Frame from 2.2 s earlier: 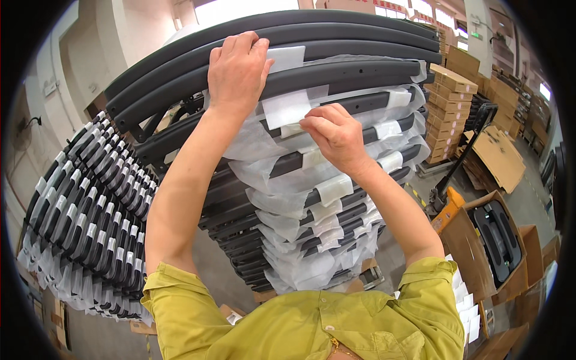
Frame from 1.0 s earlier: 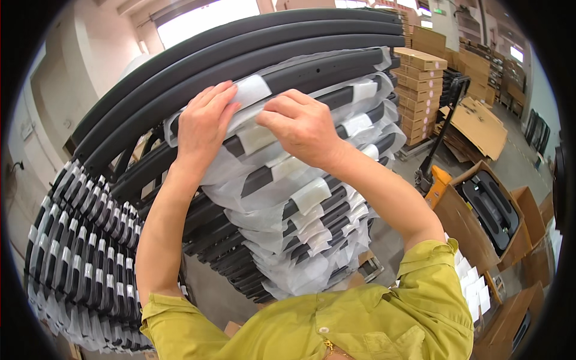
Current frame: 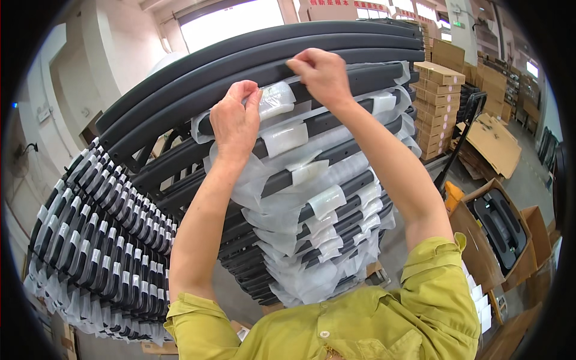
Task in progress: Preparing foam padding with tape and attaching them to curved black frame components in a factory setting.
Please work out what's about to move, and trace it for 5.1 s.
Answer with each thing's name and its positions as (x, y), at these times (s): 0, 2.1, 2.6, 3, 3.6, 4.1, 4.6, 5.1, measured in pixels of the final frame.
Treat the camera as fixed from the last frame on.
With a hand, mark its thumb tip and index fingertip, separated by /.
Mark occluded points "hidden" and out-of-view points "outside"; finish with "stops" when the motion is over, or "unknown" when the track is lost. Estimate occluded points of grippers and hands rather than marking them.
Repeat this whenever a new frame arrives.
right hand: (290, 61)/(296, 61) (336, 344)/(341, 342) (476, 226)/(475, 225) (491, 218)/(492, 217) (346, 345)/(352, 336) (373, 328)/(373, 324) outside outside

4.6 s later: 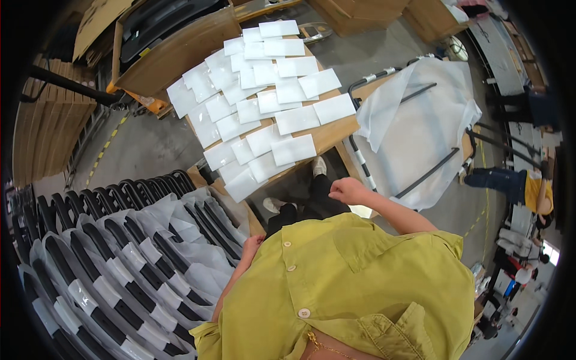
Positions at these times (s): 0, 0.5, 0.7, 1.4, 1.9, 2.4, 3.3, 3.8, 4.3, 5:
cardboard box covered with white foam pads: (261, 106) (261, 106) (261, 106) (261, 106) (261, 106) (256, 110) (261, 113) (260, 119) stops
left hand: (265, 240)/(264, 238) (278, 219)/(279, 219) (262, 209)/(263, 209) (273, 221)/(274, 221) (317, 199)/(305, 195) (321, 173)/(309, 172) (312, 155)/(300, 163) (298, 174)/(286, 184) (296, 176)/(283, 182) (272, 177)/(263, 181)
right hand: (330, 196)/(334, 193) (368, 162)/(370, 163) (365, 195)/(368, 194) (367, 184)/(370, 184) (301, 18)/(310, 22) (250, 25)/(253, 28) (253, 21)/(258, 23) (265, 29)/(273, 34) (280, 29)/(287, 34) (299, 33)/(308, 41)

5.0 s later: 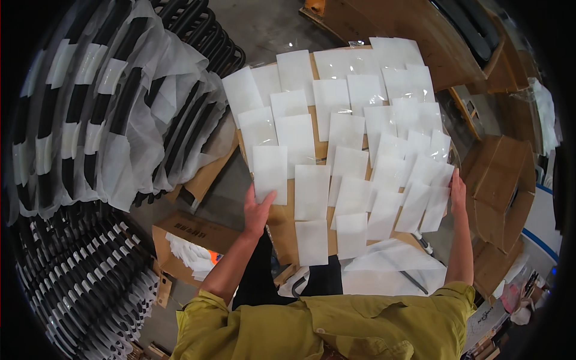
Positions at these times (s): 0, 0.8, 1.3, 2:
cardboard box covered with white foam pads: (342, 148) (356, 138) (356, 136) (359, 124)
left hand: (274, 193)/(264, 179) (282, 161)/(265, 147) (281, 139)/(266, 125) (285, 77)/(278, 70)
right hand: (457, 169)/(448, 180) (459, 188)/(449, 193) (455, 202)/(442, 207) (430, 225)/(415, 225)

